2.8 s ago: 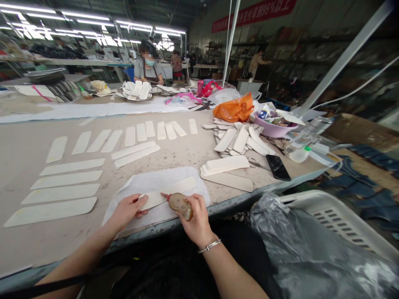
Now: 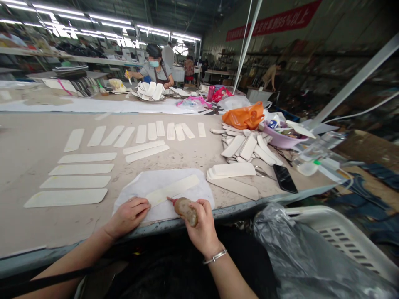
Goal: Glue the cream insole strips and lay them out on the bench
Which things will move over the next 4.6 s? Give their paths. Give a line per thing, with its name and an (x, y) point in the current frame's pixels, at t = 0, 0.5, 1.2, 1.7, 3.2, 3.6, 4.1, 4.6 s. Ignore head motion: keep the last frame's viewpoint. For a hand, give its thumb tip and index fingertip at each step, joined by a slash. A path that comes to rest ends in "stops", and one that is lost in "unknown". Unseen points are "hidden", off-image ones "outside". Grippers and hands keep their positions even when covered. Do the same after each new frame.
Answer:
glue bottle with red nozzle: (185, 210) (207, 196) (170, 213) (184, 205) hidden (205, 197) (196, 200) (192, 202)
cream insole strip: (173, 190) (171, 190) (174, 189) (171, 189) (147, 198) (27, 231) outside outside
left hand: (147, 209)/(151, 207) (146, 209)/(151, 207) (146, 209)/(151, 207) (146, 209)/(150, 208) (110, 219)/(110, 221) outside unknown
right hand: (188, 217)/(190, 204) (208, 202)/(210, 192) (172, 221)/(173, 207) (185, 212)/(189, 200) unknown

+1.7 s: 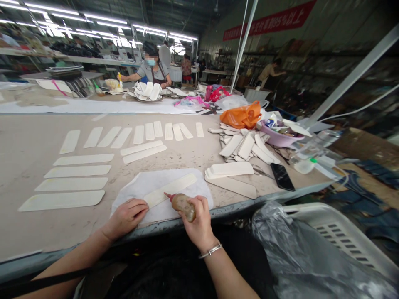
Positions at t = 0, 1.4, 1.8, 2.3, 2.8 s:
glue bottle with red nozzle: (183, 205) hidden (203, 197) (195, 200) (190, 202)
cream insole strip: (170, 189) (145, 199) (22, 235) outside outside
left hand: (145, 210)/(149, 208) (107, 222)/(108, 223) outside unknown

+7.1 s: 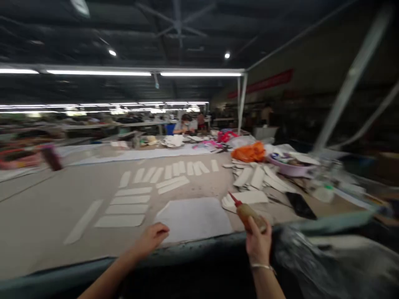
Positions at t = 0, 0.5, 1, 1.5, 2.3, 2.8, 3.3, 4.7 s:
glue bottle with red nozzle: hidden (269, 218) (266, 218) (266, 219) (213, 224) (192, 229) (201, 226) (192, 234)
cream insole strip: (248, 197) (248, 197) (248, 196) (248, 193) (194, 217) stops
left hand: (169, 233)/(171, 234) (226, 201)/(226, 200) (237, 199)/(235, 196) (234, 195)/(232, 196) (173, 228)/(176, 226) (171, 237)/(176, 232) stops

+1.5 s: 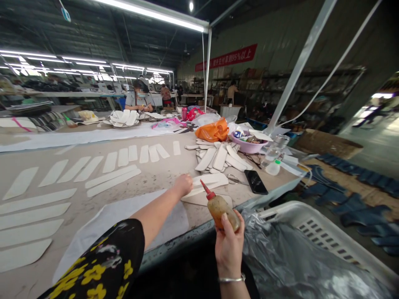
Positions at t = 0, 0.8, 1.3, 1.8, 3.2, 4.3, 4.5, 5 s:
glue bottle with red nozzle: (222, 213) (155, 238) (120, 256) (139, 244) (120, 264) (143, 249) (127, 259) (174, 223)
cream insole strip: (206, 180) (129, 233) (129, 229) (131, 230) (132, 229) (135, 229) stops
left hand: (191, 184)/(190, 185) (93, 256)/(102, 249) (89, 272)/(101, 260) (90, 273)/(101, 261) (91, 271)/(101, 262) (93, 271)/(100, 263) stops
right hand: (226, 214)/(235, 211) (154, 245)/(167, 228) (123, 266)/(125, 247) (144, 251)/(142, 236) (124, 274)/(124, 255) (147, 257)/(149, 241) (133, 267)/(133, 248) (176, 230)/(178, 219)

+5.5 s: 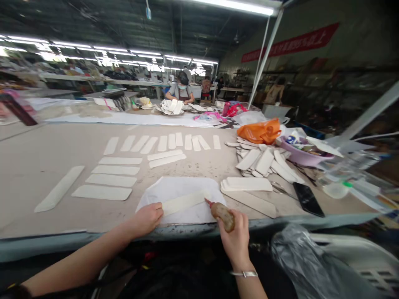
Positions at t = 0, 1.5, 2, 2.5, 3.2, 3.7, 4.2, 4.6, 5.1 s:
glue bottle with red nozzle: (222, 215) (219, 215) (237, 214) (259, 214) (281, 219) (275, 219) (213, 217) (187, 216) (194, 215)
cream insole strip: (185, 201) (96, 212) (88, 214) (94, 212) stops
cream insole strip: (249, 184) (249, 184) (249, 184) (249, 184) (246, 183) (244, 182) (188, 201) stops
left hand: (161, 216)/(159, 221) (50, 216)/(56, 220) (46, 219)/(57, 213) (173, 192)/(172, 191) unknown

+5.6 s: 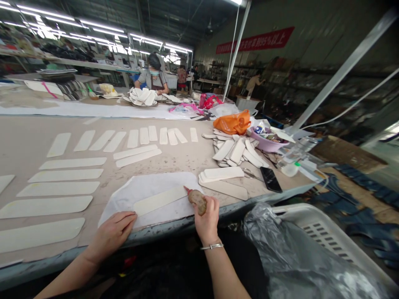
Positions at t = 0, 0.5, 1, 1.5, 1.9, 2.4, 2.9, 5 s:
glue bottle with red nozzle: (197, 200) (168, 213) (158, 223) (188, 214) (192, 209) (185, 208) (199, 200) (198, 206)
cream insole strip: (161, 199) (163, 198) (163, 198) (163, 199) (162, 199) (162, 199) (160, 198) outside
left hand: (133, 222)/(137, 217) (133, 221)/(138, 217) (134, 221)/(138, 217) (134, 222)/(137, 217) (134, 222)/(137, 217) (135, 219)/(138, 220) (136, 215)/(135, 222) outside
right hand: (198, 205)/(202, 197) (170, 219)/(174, 207) (161, 231)/(163, 216) (189, 219)/(193, 209) (193, 216)/(198, 205) (188, 215)/(189, 204) (202, 205)/(208, 197) (192, 207)/(206, 200)

